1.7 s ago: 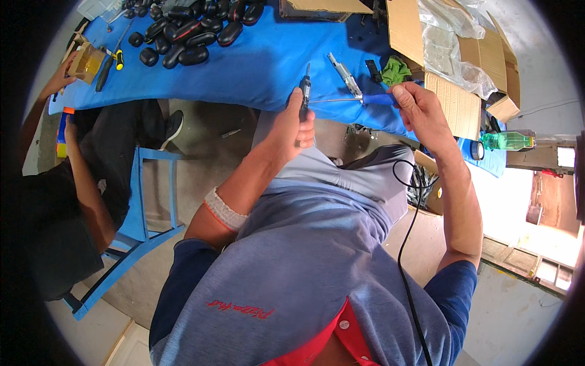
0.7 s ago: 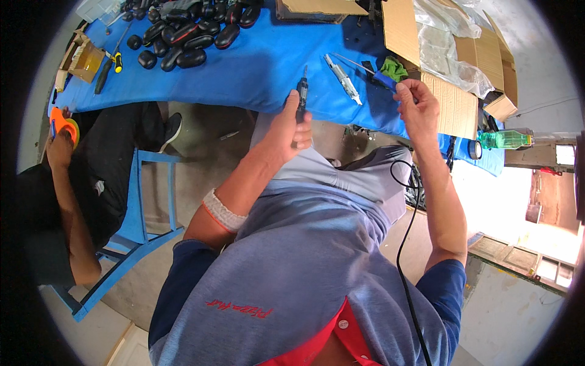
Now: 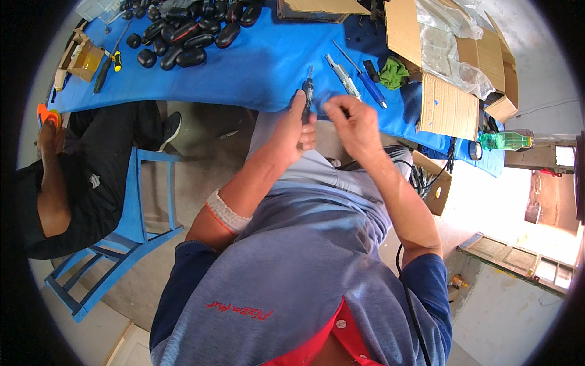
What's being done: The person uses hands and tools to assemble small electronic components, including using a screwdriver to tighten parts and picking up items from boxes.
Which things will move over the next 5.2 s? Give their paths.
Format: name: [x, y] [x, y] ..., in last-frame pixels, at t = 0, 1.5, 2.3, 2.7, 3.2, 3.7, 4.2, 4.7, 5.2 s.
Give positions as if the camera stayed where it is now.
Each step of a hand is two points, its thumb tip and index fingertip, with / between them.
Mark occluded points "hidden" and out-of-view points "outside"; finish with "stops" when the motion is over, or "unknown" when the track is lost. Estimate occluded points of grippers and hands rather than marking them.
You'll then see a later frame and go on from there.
black electric toothbrush body: [305, 110] [309, 110] [310, 110] [310, 110] [310, 110] [310, 112] [307, 112] [303, 115] [323, 127]
small metal drive shaft assembly: [309, 77] [312, 79] [314, 80] [314, 80] [313, 79] [314, 81] [312, 80] [309, 81] [337, 96]
right hand: [329, 107]/[331, 107] [315, 108]/[318, 114] [318, 112]/[319, 113] [316, 110]/[319, 116] [316, 111]/[319, 114] [325, 112]/[325, 112] outside [361, 84]/[353, 89] [355, 99]/[339, 102]

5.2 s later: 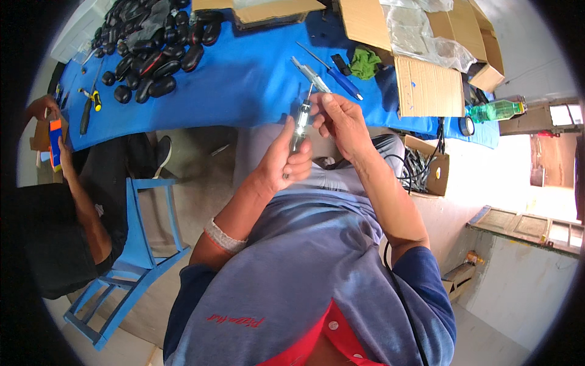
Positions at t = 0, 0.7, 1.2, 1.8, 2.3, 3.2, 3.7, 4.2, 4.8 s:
black electric toothbrush body: [299, 131] [316, 142] [317, 146] [315, 147] [312, 141] [296, 136] [330, 108] [349, 97] [366, 115]
small metal drive shaft assembly: [308, 97] [329, 112] [330, 117] [325, 119] [323, 112] [314, 139] [423, 41] [379, 28] [380, 28]
left hand: [288, 119]/[300, 150] [305, 128]/[316, 164] [307, 133]/[317, 167] [306, 133]/[314, 167] [303, 123]/[314, 157] [285, 117]/[297, 149] [320, 87]/[333, 125] [338, 81]/[354, 111] [355, 96]/[364, 131]
right hand: [326, 96]/[311, 102] [336, 96]/[326, 106] [334, 100]/[328, 111] [329, 109]/[319, 120] [321, 128]/[323, 137] [323, 165]/[324, 160] [419, 49]/[417, 51] [385, 26]/[388, 32] [385, 112]/[375, 110]

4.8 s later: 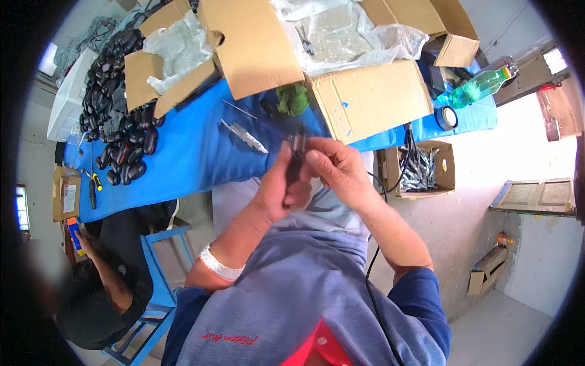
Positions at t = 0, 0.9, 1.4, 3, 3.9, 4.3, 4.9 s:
black electric toothbrush body: [295, 162] [328, 155] [467, 45] [426, 38] hidden hidden hidden
left hand: [283, 143]/[298, 178] [311, 146]/[335, 164] [342, 147]/[338, 178] [311, 180]/[313, 198] [272, 217]/[273, 228] [285, 191]/[284, 204] [222, 143]/[231, 165]
right hand: [310, 155]/[305, 152] [330, 158]/[335, 146] [471, 44]/[470, 49] [418, 26]/[417, 27] [411, 4]/[412, 8] outside outside

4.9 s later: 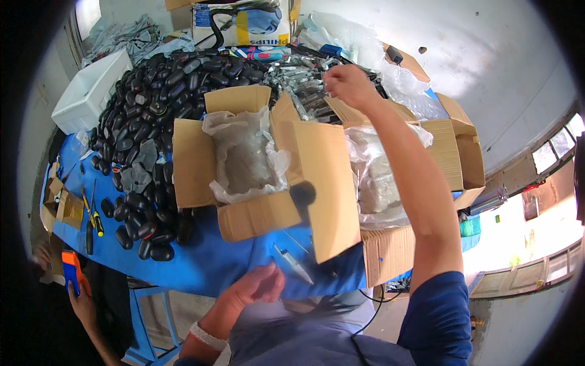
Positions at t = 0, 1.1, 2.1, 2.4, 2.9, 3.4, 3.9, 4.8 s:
black electric toothbrush body: hidden [322, 77] [325, 316] [321, 338] [322, 331] [321, 332] [319, 338] [326, 340]
left hand: [270, 264]/[276, 285] [266, 261]/[274, 283] [279, 296]/[307, 314] [306, 337]/[312, 349] [317, 333]/[316, 340] [317, 334]/[319, 341] [314, 336]/[318, 340] [322, 341]/[319, 347]
right hand: [328, 82]/[325, 85] [341, 57]/[340, 54] [353, 316]/[359, 303] [346, 328]/[349, 312] [338, 325]/[356, 300] [327, 333]/[337, 311] [331, 339]/[335, 325] [337, 334]/[343, 327]

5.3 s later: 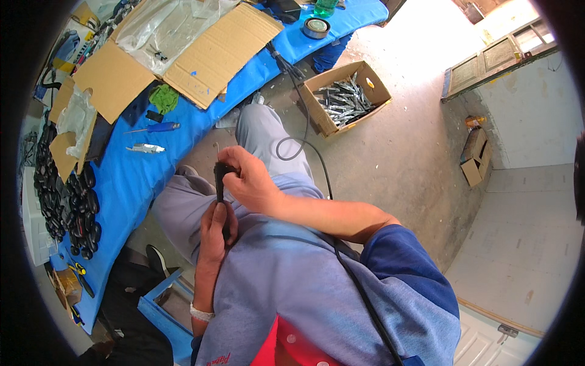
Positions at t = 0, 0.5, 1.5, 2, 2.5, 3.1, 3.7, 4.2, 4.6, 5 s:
black electric toothbrush body: [221, 197] [221, 199] [226, 196] [242, 195] [212, 190] [169, 187] [135, 184] [144, 185] [151, 186] [154, 190]
black plastic cover piece: hidden hidden [215, 177] [229, 150] [232, 154] [164, 137] [152, 117] [152, 112] [151, 108] [141, 116]
left hand: [219, 203]/[230, 218] [216, 203]/[230, 220] [236, 201]/[238, 209] [249, 204]/[245, 214] [213, 200]/[228, 220] unknown
right hand: [231, 174]/[223, 157] [226, 182]/[216, 165] [229, 177]/[224, 165] [245, 142]/[241, 135] [245, 138]/[234, 130] [175, 128]/[176, 125] [151, 106]/[153, 115] [157, 97]/[151, 94] [162, 95]/[165, 90] [177, 127]/[177, 113]

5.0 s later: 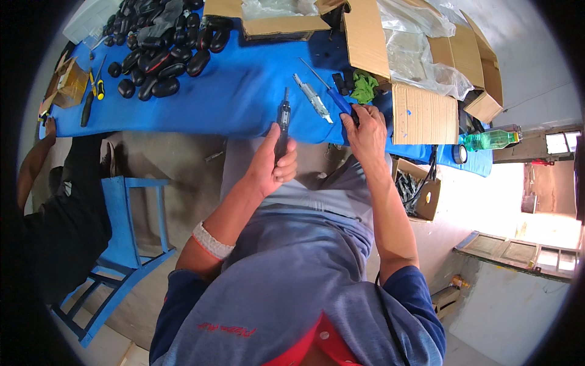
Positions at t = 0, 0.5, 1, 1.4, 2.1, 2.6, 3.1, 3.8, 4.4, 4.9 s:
blue-handled screwdriver: [330, 90] [352, 111] [347, 124] [346, 120] [345, 118] [344, 116] [342, 109] [338, 103] stops
black electric toothbrush body: [282, 134] [282, 133] [283, 133] [283, 133] [283, 132] [285, 130] [286, 124] stops
right hand: [346, 116]/[355, 106] [386, 127]/[380, 121] [385, 129]/[379, 130] [383, 124]/[376, 124] [383, 122]/[376, 123] [388, 116]/[377, 120] [386, 100]/[374, 104] [373, 91]/[374, 102] [366, 95]/[365, 94] [375, 85]/[374, 104]

